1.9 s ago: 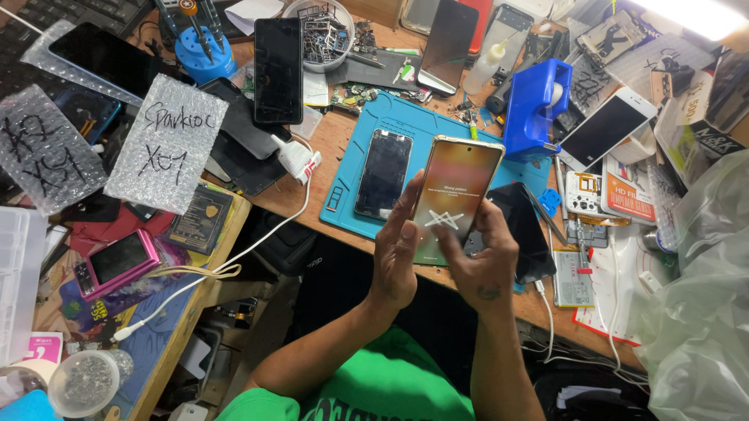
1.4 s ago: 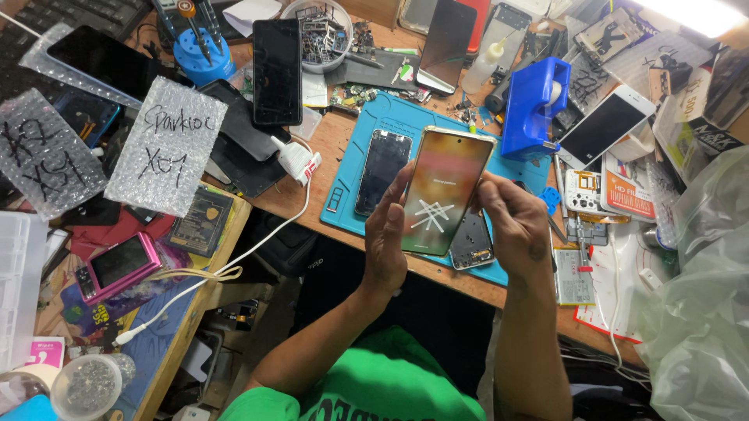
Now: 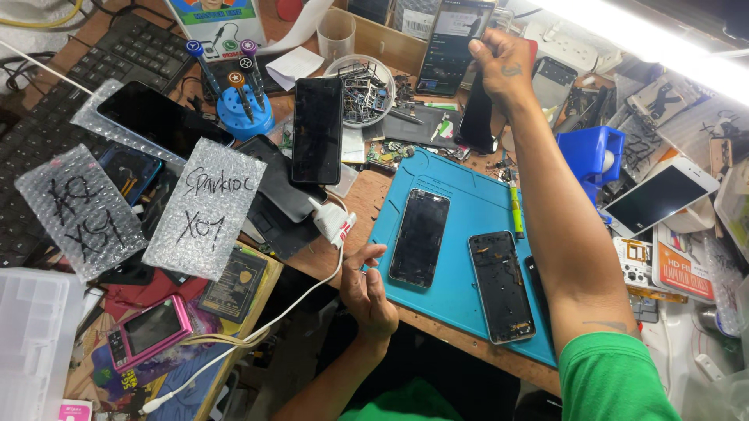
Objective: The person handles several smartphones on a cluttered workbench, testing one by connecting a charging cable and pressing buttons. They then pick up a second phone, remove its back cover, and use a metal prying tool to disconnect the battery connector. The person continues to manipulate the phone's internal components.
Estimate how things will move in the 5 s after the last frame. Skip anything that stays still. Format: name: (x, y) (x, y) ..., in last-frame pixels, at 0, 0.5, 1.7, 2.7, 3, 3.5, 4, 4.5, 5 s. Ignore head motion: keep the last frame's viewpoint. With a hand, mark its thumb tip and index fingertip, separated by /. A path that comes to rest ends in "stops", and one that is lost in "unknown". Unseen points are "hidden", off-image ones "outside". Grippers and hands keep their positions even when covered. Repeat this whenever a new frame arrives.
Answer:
gold-edged smartphone with lit screen: (451, 49) (453, 50) (452, 49) (444, 90) stops
black Tecno smartphone: (536, 287) (536, 287) (536, 287) (536, 287) (536, 287) (536, 287) (536, 287) (563, 298) (567, 298)
left hand: (371, 270)/(378, 250) (373, 270)/(380, 251) (373, 270)/(379, 250) (455, 327)/(460, 317) (493, 328)/(499, 318) (485, 321)/(490, 316) stops
right hand: (469, 43)/(465, 42) (465, 39)/(480, 16) (463, 24)/(489, 15) (590, 315)/(592, 307) (574, 392)/(581, 381) (620, 386)/(649, 369) (581, 333)/(619, 317) (575, 331)/(613, 310) (600, 318)/(603, 315)

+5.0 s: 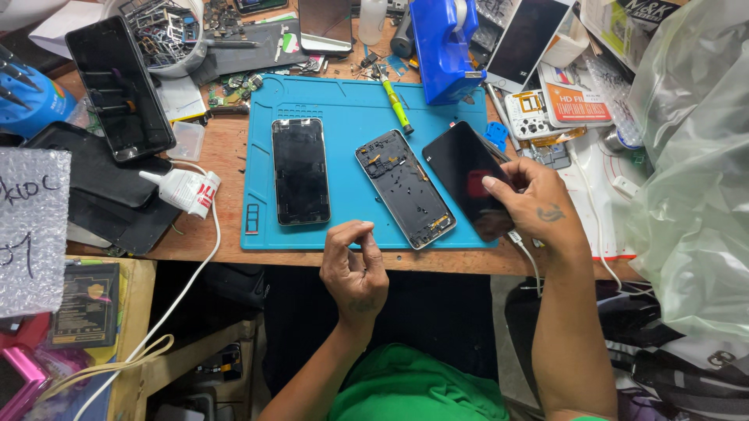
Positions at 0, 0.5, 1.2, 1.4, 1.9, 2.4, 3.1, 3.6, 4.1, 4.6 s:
black Tecno smartphone: (473, 180) (487, 181) (509, 226) (506, 226) (492, 234) (496, 235) (502, 236) stops
white charging cable: (537, 275) (533, 283) (532, 331) (528, 334) (517, 343) (517, 339) (515, 338) (514, 338) (512, 336) (509, 334)
left hand: (368, 235)/(370, 227) (393, 237)/(393, 225) (515, 234)/(510, 235) (539, 255)/(511, 218) (543, 266)/(518, 233) (551, 275)/(527, 228) (557, 281)/(525, 220) (555, 283)/(524, 221) (558, 283)/(527, 222) (558, 280)/(506, 206)
right hand: (485, 181)/(489, 177) (510, 190)/(509, 181) (534, 250)/(543, 242) (531, 250)/(542, 242) (541, 264)/(529, 247) (541, 253)/(535, 248) (546, 255)/(541, 254) stops

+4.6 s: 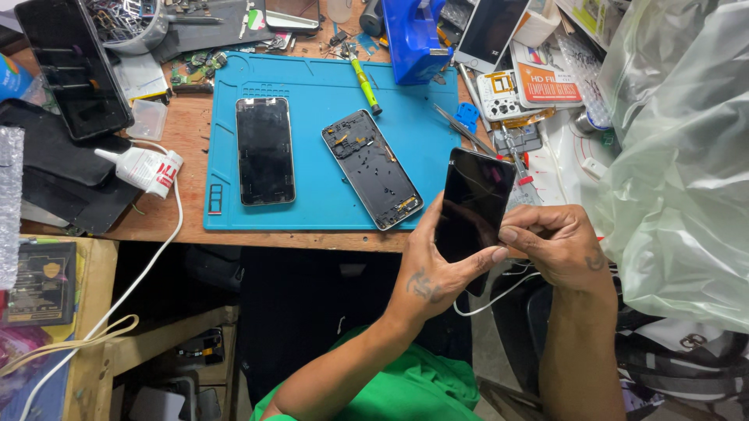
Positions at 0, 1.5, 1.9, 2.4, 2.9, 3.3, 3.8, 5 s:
black Tecno smartphone: (472, 218) (475, 219) (475, 219) (476, 219) (475, 220) (476, 220) (475, 220) (466, 185)
white charging cable: (472, 313) (474, 316) (474, 316) (475, 317) (475, 317) (475, 317) (475, 317) (499, 299)
left hand: (508, 254)/(463, 183) (512, 258)/(483, 201) (512, 257)/(482, 201) (512, 257)/(484, 203) (513, 258)/(484, 204) (513, 258)/(485, 202) (511, 257)/(477, 196) (409, 236)/(412, 211)
right hand: (509, 233)/(505, 232) (511, 235)/(506, 232) (510, 236)/(505, 233) (510, 236)/(506, 233) (509, 236)/(505, 233) (511, 236)/(506, 234) (510, 235)/(507, 234) (486, 198)/(483, 179)

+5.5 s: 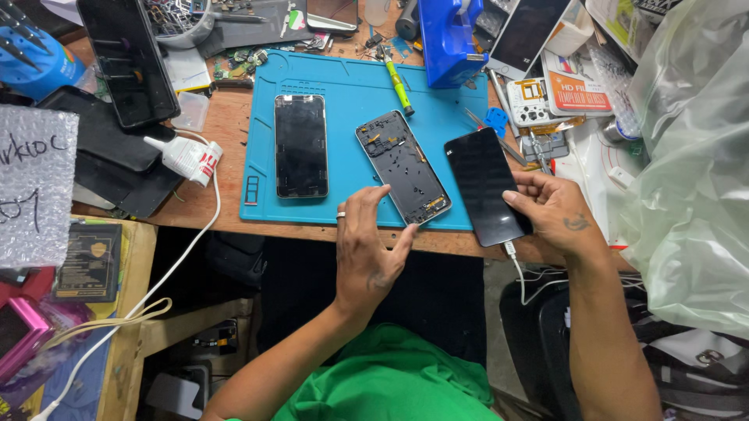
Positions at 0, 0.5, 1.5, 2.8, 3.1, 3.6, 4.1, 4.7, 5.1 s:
black Tecno smartphone: (488, 187) (484, 184) (478, 174) (469, 170) (460, 185) stops
white charging cable: (523, 299) (522, 297) (517, 291) hidden hidden hidden (494, 296) stops
silver-edged phone with taped black screen: (301, 146) (301, 146) (301, 146) (293, 150) (294, 147) (256, 130) outside outside outside
left hand: (415, 229)/(385, 188) (411, 228)/(396, 205) (408, 232)/(396, 221) (331, 181)/(268, 143) (319, 175)/(261, 141) (287, 169)/(212, 111) (15, 160)/outside outside outside
right hand: (508, 195)/(503, 178) (469, 204)/(511, 163) (458, 202)/(504, 156) (453, 204)/(501, 167) (462, 214)/(515, 172) (440, 241)/(491, 194) (335, 283)/(355, 229) (298, 284)/(309, 231) (296, 283)/(306, 233)

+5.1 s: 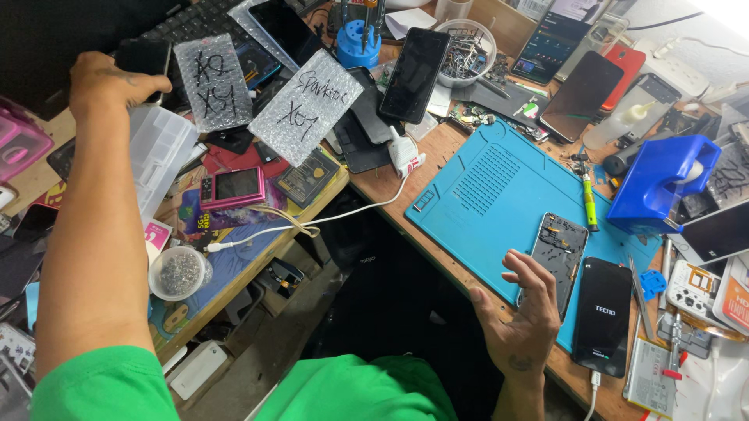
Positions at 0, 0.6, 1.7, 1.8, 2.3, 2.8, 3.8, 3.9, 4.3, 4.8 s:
silver-edged phone with taped black screen: (143, 66) (150, 55) (193, 64) (193, 64) (193, 64) hidden hidden hidden hidden hidden
dark blue Oppo smartphone: (579, 96) (579, 96) (579, 96) (579, 96) (579, 96) (587, 89) (577, 111) (567, 133) (536, 254) (507, 281)
dark blue Oppo back cover: hidden hidden hidden hidden hidden hidden hidden hidden (552, 259) (520, 281)
left hand: (170, 84)/(109, 64) (160, 78)/(117, 57) (473, 159)/(480, 152) (497, 203)/(507, 193) (581, 259)/(588, 208) (599, 124)/(581, 79) (594, 149)/(557, 101) (573, 171)/(544, 128) (526, 257)/(539, 253) (489, 277)/(499, 268)
right hand: (472, 284)/(508, 256) (480, 290)/(515, 264) (472, 323)/(504, 296) (478, 327)/(515, 300) (556, 361)/(542, 280) (517, 325)/(522, 297) (503, 337)/(512, 314) (519, 333)/(536, 312) (562, 286)/(605, 242) (535, 306)/(545, 282)

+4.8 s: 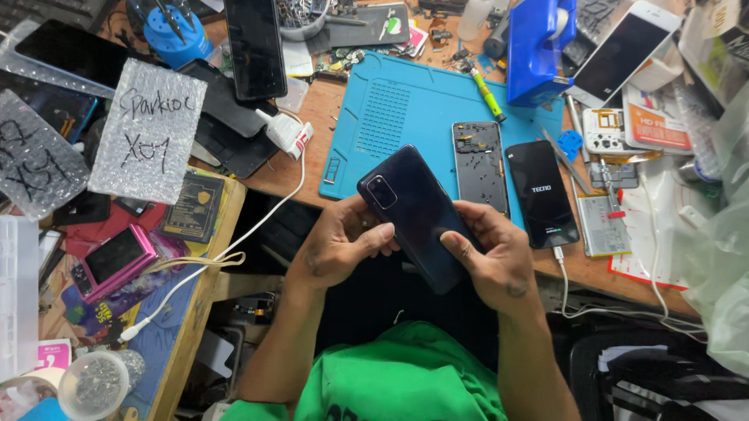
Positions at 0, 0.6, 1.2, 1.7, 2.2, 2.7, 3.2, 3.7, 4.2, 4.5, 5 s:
dark blue Oppo smartphone: (421, 219) (435, 225) (425, 242) (413, 241) (399, 227) (383, 202) (379, 211) (384, 233) (381, 233) (375, 243) (383, 240)
dark blue Oppo back cover: (421, 219) (434, 227) (425, 243) (416, 241) (401, 229) (383, 205) (380, 216) (386, 239) (386, 238) (404, 228) (427, 202)
left hand: (387, 231)/(397, 215) (401, 221)/(416, 208) (401, 256)/(406, 205) (395, 265)/(390, 200) (400, 281)/(412, 219) (401, 239)/(378, 168) (395, 245)/(366, 175) (382, 273)/(386, 195) (383, 273)/(385, 195) (388, 265)/(384, 204) (388, 267)/(391, 225)
right hand: (444, 236)/(447, 206) (442, 268)/(462, 222) (441, 278)/(444, 226) (401, 311)/(432, 222) (410, 293)/(421, 199) (409, 245)/(437, 180) (448, 234)/(451, 190) (460, 237)/(453, 207) (446, 249)/(442, 212) (434, 235)/(435, 217) (454, 222)/(454, 214)

